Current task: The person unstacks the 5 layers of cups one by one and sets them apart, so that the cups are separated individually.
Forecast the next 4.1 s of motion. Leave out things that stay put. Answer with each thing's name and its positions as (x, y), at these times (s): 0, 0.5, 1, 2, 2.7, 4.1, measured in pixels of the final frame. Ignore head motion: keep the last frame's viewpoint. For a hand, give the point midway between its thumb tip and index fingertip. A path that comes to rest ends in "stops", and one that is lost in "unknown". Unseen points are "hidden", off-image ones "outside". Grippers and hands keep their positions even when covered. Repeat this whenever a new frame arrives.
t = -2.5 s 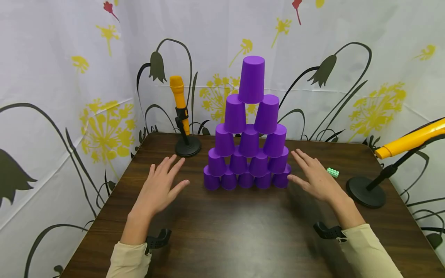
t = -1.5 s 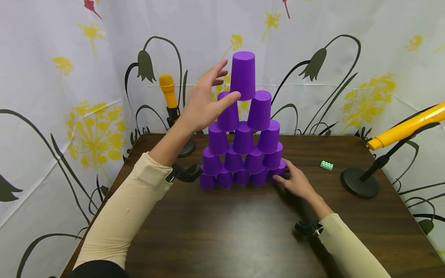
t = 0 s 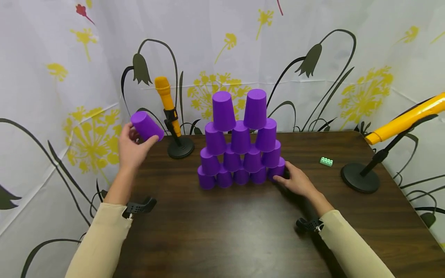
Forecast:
purple plastic cup: (147, 127) (129, 172) (128, 174) stops
purple plastic cup: (223, 111) (223, 111) (223, 111) (223, 111) (223, 111) (172, 120)
left hand: (142, 128) (121, 172) (121, 176) (108, 151) (203, 110) (166, 120)

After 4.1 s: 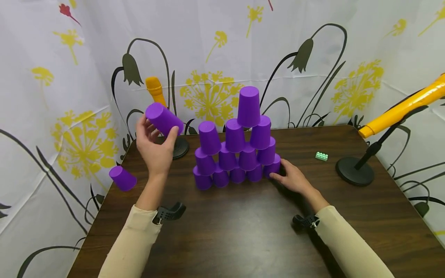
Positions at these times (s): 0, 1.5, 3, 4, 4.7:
purple plastic cup: (164, 120) (140, 176) stops
purple plastic cup: (249, 107) (249, 107) (249, 107) (245, 104) (157, 149)
left hand: (158, 121) (131, 175) (212, 109) (238, 100) (148, 145)

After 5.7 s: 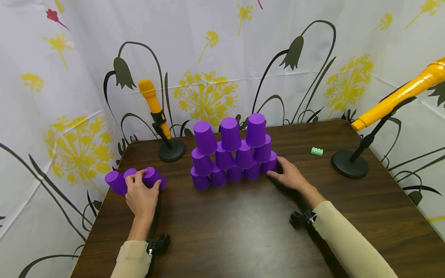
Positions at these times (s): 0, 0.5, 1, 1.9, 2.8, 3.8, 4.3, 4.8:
purple plastic cup: (205, 137) (205, 137) (205, 137) (206, 135) (169, 169) (173, 173) stops
left hand: (146, 175) (144, 175) (161, 150) (194, 134) (159, 168) (162, 171) (156, 149) (207, 129)

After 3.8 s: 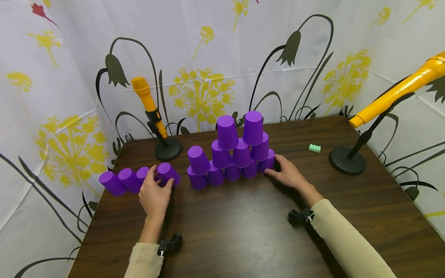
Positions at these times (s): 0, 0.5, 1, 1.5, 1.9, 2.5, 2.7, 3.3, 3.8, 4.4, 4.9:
purple plastic cup: (227, 133) (227, 133) (227, 133) (227, 132) (226, 132) (172, 158) (130, 176) (108, 200) (109, 198) (111, 192) (111, 192)
left hand: (158, 171) (151, 149) (203, 128) (221, 129) (219, 129) (161, 157) (120, 173) (97, 196) (97, 197) (124, 162) (222, 135)

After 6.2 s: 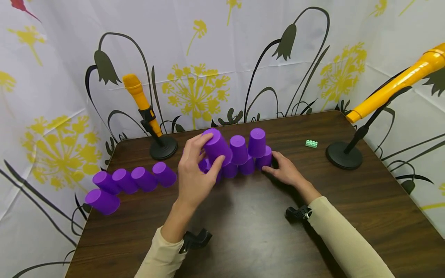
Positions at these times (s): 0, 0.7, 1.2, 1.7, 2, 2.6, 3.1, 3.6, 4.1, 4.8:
purple plastic cup: (218, 147) (118, 198) (123, 196) (123, 196) (123, 197) (111, 198) stops
purple plastic cup: (193, 159) (193, 159) (193, 159) (193, 159) (193, 159) (193, 159) (192, 158) (170, 167) (138, 197) (140, 198)
left hand: (209, 146) (111, 193) (116, 194) (115, 193) (115, 194) (164, 168) (190, 156) (168, 165) (135, 192) (136, 194)

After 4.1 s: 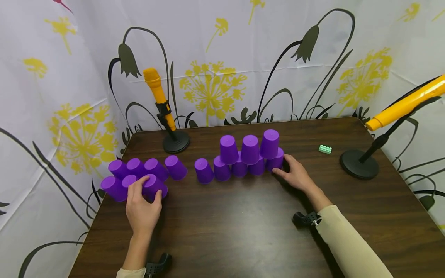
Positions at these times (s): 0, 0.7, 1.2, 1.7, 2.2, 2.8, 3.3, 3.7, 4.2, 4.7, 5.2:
purple plastic cup: (229, 150) (229, 150) (229, 150) (229, 150) (231, 148) (207, 156) (172, 182) stops
left hand: (148, 183) (149, 184) (139, 179) (194, 160) (224, 148) (201, 153) (165, 177) (168, 181) (168, 181) (165, 175) (216, 160)

